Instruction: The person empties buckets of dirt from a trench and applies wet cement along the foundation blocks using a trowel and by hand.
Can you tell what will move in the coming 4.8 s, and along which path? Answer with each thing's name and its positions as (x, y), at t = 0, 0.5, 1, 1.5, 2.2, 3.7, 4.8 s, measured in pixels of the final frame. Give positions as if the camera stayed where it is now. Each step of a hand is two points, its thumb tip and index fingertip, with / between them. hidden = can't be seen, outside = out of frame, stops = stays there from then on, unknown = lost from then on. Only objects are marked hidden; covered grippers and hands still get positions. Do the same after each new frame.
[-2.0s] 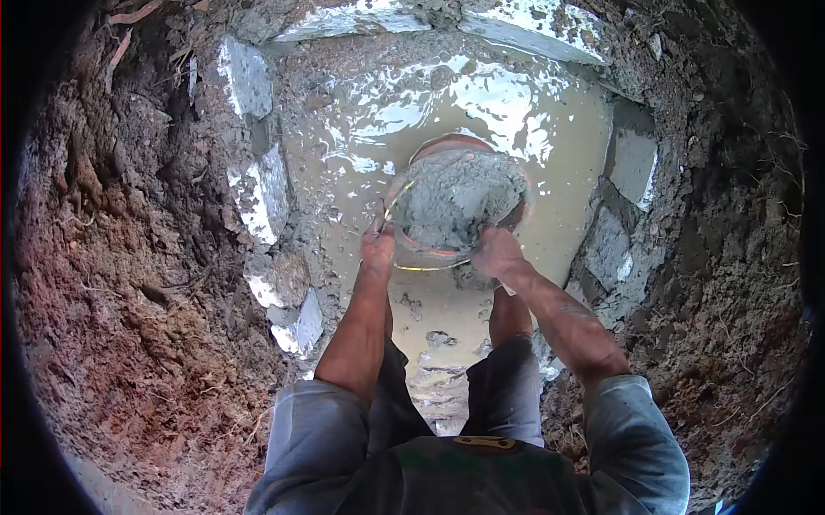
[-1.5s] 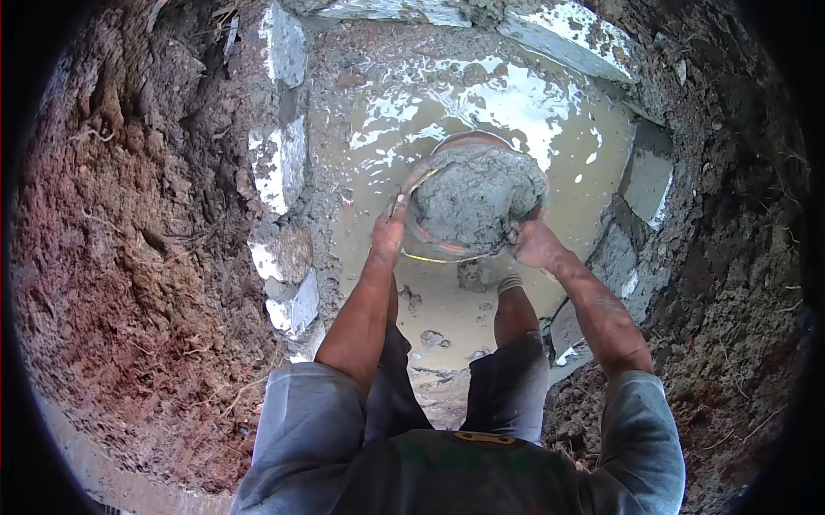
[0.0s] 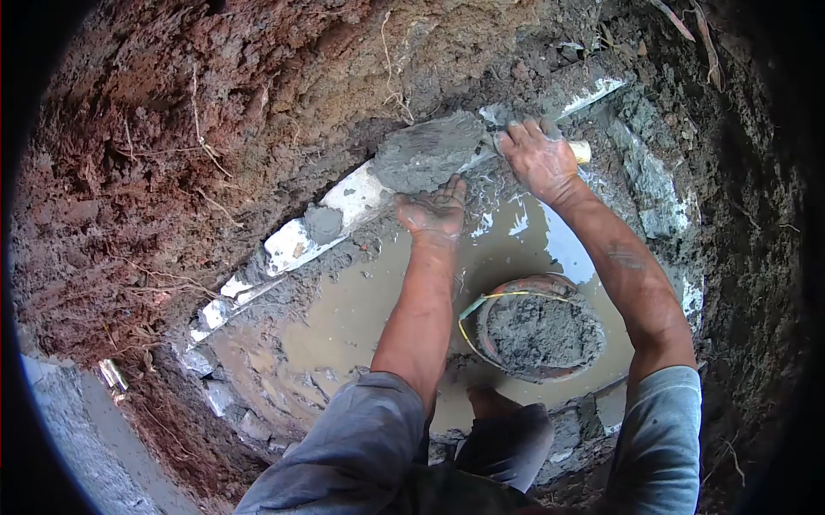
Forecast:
square-bladed trowel with wooden handle: (480, 136) (478, 225) (465, 196) (472, 231) (381, 256) (521, 354) (558, 98)
mortar bucket with yellow-green handle: (541, 332) (541, 332) (541, 332) (541, 332) (541, 332) (559, 343) (550, 338)
left hand: (399, 195)/(430, 179) (396, 205)/(423, 200) (396, 200)/(419, 199) (379, 268)/(400, 265) (322, 249)/(337, 246) (559, 304)/(547, 290) (539, 292)/(529, 278)
right hand: (516, 155)/(509, 141) (497, 261)/(509, 260) (478, 233)/(489, 245) (473, 271)/(485, 279) (379, 245)/(368, 258) (504, 357)/(504, 356) (582, 120)/(579, 104)

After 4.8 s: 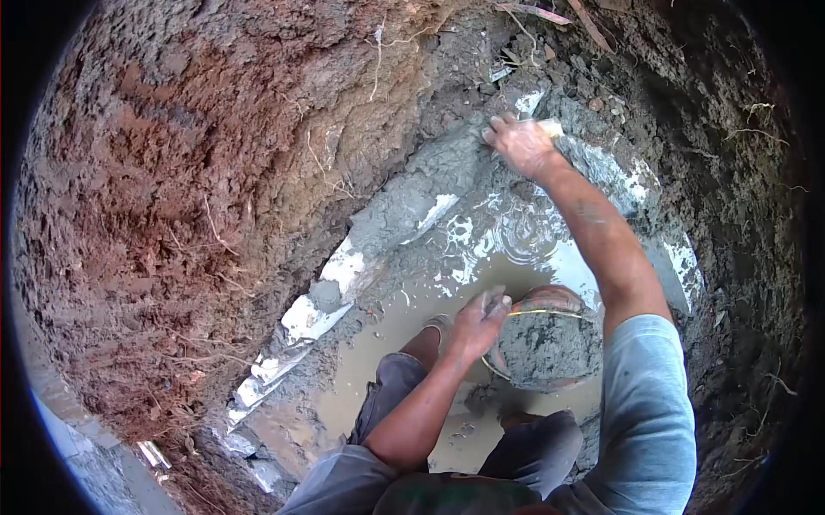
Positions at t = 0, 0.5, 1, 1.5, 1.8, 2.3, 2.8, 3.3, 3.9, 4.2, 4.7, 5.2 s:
square-bladed trowel with wooden handle: (477, 135) (520, 132) (423, 249) (446, 199) (410, 240) (468, 172) (402, 237) (618, 290) (607, 388) (593, 379) (587, 390) (530, 367)
mortar bucket with yellow-green handle: (547, 345) (547, 345) (547, 345) (547, 345) (547, 345) (547, 345) (547, 345) (547, 345) (564, 348) (550, 342) stops
left hand: (506, 303)/(499, 295) (505, 293)/(497, 286) (402, 283)/(401, 271) (409, 303)/(408, 291) (410, 317)/(410, 302) (433, 318)/(433, 303) (430, 324)/(429, 304) (495, 323)/(492, 313) (537, 311)/(527, 293) (532, 305)/(525, 285) (515, 312)/(499, 299) (512, 300)/(497, 293)
right hand: (503, 144)/(497, 132) (544, 170)/(551, 153) (405, 280)/(402, 284) (439, 233)/(452, 244) (419, 274)/(429, 274) (474, 204)/(486, 201) (428, 268)/(431, 265) (590, 369)/(606, 354) (582, 433)/(590, 431) (559, 393)/(556, 396) (571, 423)/(574, 424) (516, 370)/(514, 373)

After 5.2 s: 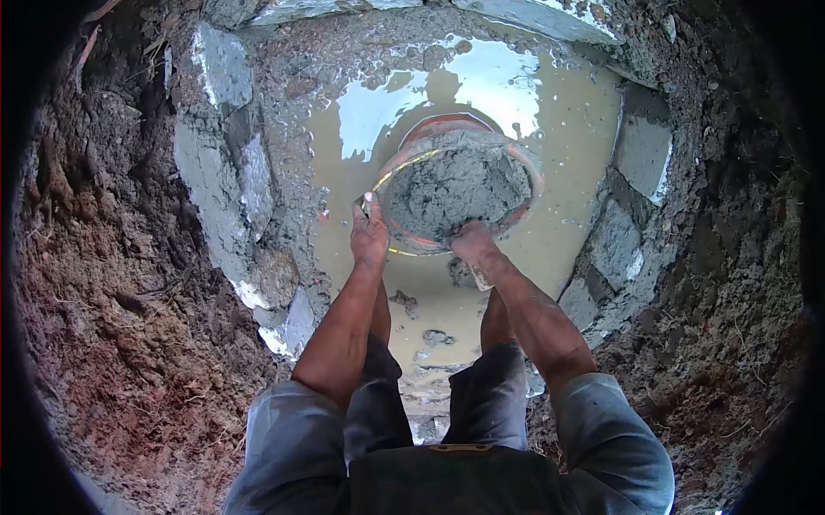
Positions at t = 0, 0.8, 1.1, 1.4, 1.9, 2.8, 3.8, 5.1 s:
square-bladed trowel with wooden handle: (467, 227) (499, 240) (481, 190) (241, 43) outside outside (487, 238) (453, 190)
mortar bucket with yellow-green handle: (459, 191) (450, 202) (450, 202) (450, 202) (450, 202) (450, 202) (445, 201) (402, 206)
left hand: (369, 196)/(362, 195) (348, 220)/(339, 214) (325, 218)/(324, 213) (272, 235)/(288, 214) (292, 196)/(294, 186) (302, 180)/(318, 170) (380, 225)/(377, 238) (366, 196)/(363, 197)
right hand: (451, 242)/(454, 245) (528, 290)/(540, 286) (529, 262)/(542, 255) (314, 102)/(349, 88) outside outside (487, 272)/(495, 268) (477, 264)/(487, 251)

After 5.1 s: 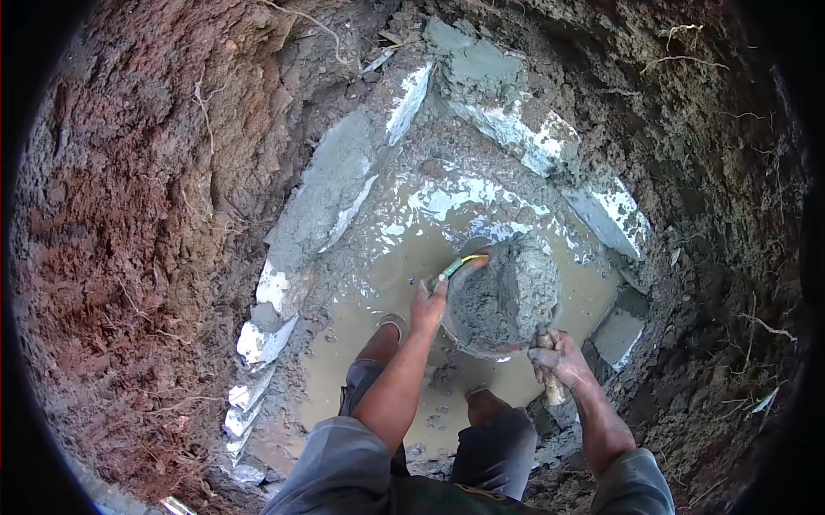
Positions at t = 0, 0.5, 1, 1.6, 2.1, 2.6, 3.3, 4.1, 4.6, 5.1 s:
square-bladed trowel with wooden handle: (535, 306) (423, 84) (417, 74) (411, 69) (472, 99) (402, 80) (448, 58) (556, 337) (515, 328) (488, 335)
mortar bucket with yellow-green handle: (499, 301) (496, 303) (496, 303) (496, 303) (496, 303) (496, 303) (496, 303) (496, 303) (502, 303) (515, 296)
left hand: (440, 281)/(428, 279) (312, 308)/(312, 305) (324, 324)/(326, 321) (311, 314)/(314, 309) (344, 305)/(345, 300) (319, 298)/(322, 296) (324, 286)/(328, 284) (414, 294)/(404, 289) (443, 297)/(425, 298) (459, 289)/(442, 289)
right hand: (531, 354)/(534, 350) (368, 129)/(400, 119) (356, 93)/(364, 103) (344, 99)/(355, 102) (452, 123)/(442, 132) (392, 112)/(410, 122) (461, 75)/(481, 84) (561, 379)/(571, 369) (506, 346)/(517, 335) (483, 343)/(487, 338)

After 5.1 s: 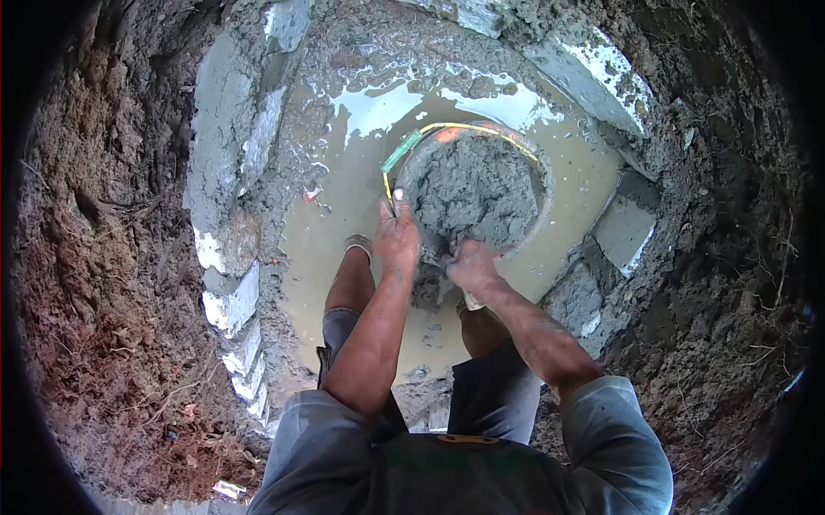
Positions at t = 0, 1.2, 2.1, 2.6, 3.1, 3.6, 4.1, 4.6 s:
square-bladed trowel with wooden handle: (455, 245) (232, 28) (275, 39) (234, 46) outside (294, 141) (538, 220) (462, 241)
left hand: (400, 196)/(386, 197) (219, 275)/(224, 267) (268, 280)/(271, 270) (264, 250)/(268, 239) (255, 265)/(260, 258) (285, 247)/(289, 237) (403, 225)/(393, 227) (418, 188)/(391, 208)
right hand: (450, 256)/(456, 249) (181, 96)/(218, 71) (260, 102)/(265, 110) (225, 95)/(254, 91) outside (314, 225)/(340, 213) (551, 277)/(556, 267) (452, 262)/(457, 258)

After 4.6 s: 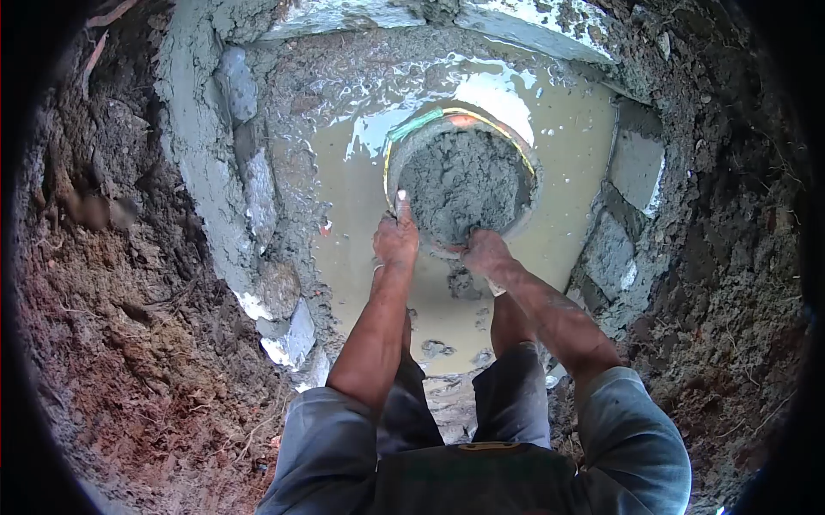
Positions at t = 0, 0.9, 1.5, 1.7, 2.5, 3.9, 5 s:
square-bladed trowel with wooden handle: (472, 229) (474, 208) (525, 197) (513, 183) outside (286, 463) (250, 341)
left hand: (405, 198)/(393, 221) (412, 182)/(397, 195) (332, 179)/(353, 171) (317, 179)/(345, 172) (321, 486)/(321, 470) unknown
right hand: (467, 253)/(473, 246) (478, 259)/(478, 247) (542, 278)/(555, 254) (532, 274)/(546, 255) outside (291, 477)/(297, 459) (258, 366)/(268, 354)

